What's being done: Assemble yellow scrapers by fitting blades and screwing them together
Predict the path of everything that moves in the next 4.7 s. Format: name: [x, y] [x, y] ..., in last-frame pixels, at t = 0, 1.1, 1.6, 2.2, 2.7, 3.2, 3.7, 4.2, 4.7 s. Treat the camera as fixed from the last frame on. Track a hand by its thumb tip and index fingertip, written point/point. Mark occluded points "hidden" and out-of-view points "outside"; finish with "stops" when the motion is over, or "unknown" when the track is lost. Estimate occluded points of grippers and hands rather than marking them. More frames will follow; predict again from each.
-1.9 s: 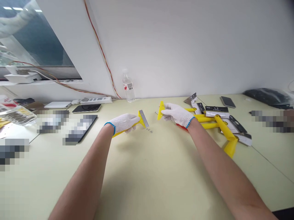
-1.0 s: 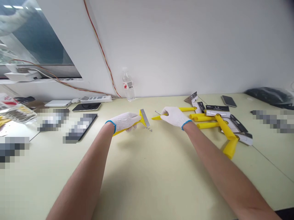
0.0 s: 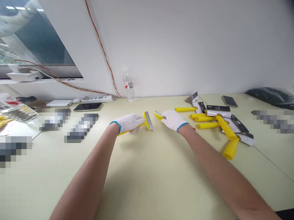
yellow blade clamp plate: [159, 117] [153, 116] [153, 117] [154, 117] [154, 119] [155, 119] [155, 120] [154, 119] [153, 117]
right hand: [159, 119]/[161, 116] [154, 117]/[157, 117] [154, 118]/[157, 118] [155, 111]/[160, 112] [155, 111]/[159, 118] [154, 111]/[159, 119] [155, 116]/[159, 116] [155, 119]/[157, 118] [155, 118]/[156, 119]

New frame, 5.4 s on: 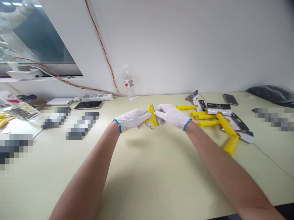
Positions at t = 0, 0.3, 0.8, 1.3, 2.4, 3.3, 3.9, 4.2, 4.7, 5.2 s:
yellow scraper with metal blade: [142, 122] [142, 122] [142, 122] [139, 114] [132, 110] [148, 116] [141, 112] [143, 110] [141, 113] [135, 114]
yellow blade clamp plate: [153, 116] [153, 116] [153, 116] [147, 110] [137, 106] [154, 115] [147, 109] [148, 109] [151, 108] [146, 109]
left hand: [149, 117]/[147, 123] [149, 118]/[146, 124] [152, 118]/[148, 125] [145, 111]/[142, 118] [137, 108]/[135, 114] [153, 113]/[151, 120] [147, 111]/[146, 119] [146, 108]/[145, 109] [148, 114]/[150, 107] [143, 110]/[145, 108]
right hand: [155, 113]/[156, 115] [155, 113]/[156, 115] [155, 114]/[156, 115] [161, 105]/[159, 117] unknown

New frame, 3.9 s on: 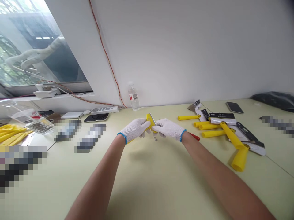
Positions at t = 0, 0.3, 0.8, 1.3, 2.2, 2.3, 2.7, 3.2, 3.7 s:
yellow scraper with metal blade: [145, 124] [146, 122] [145, 125] [140, 126] [135, 119] [135, 119] [137, 121] [136, 126] [135, 126]
yellow blade clamp plate: [151, 122] [152, 121] [154, 120] [149, 120] [140, 115] [140, 115] [142, 116] stops
left hand: [150, 123]/[149, 131] [150, 121]/[149, 121] [151, 125]/[153, 118] [147, 122]/[149, 120] [143, 120]/[139, 124] [143, 120]/[139, 124] [145, 121]/[141, 126] [145, 122]/[144, 125] [146, 121]/[145, 125]

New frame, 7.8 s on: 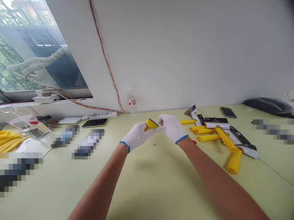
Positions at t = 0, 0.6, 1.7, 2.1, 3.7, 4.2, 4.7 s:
yellow scraper with metal blade: [146, 129] [143, 135] [140, 136] [137, 134] hidden [136, 127] [138, 128]
yellow blade clamp plate: [152, 125] [152, 128] [148, 125] [143, 123] hidden [140, 121] [142, 123]
red-handled screwdriver: [190, 140] [190, 140] [190, 140] [190, 140] [167, 139] [168, 139] [171, 140]
left hand: [153, 131]/[149, 134] [155, 137]/[149, 141] [155, 131]/[150, 136] [149, 127]/[145, 132] unknown
right hand: [156, 123]/[160, 118] [156, 132]/[161, 133] [155, 129]/[158, 128] [166, 124]/[169, 122] [168, 141]/[172, 144] [170, 142]/[174, 145] [170, 142]/[175, 145]

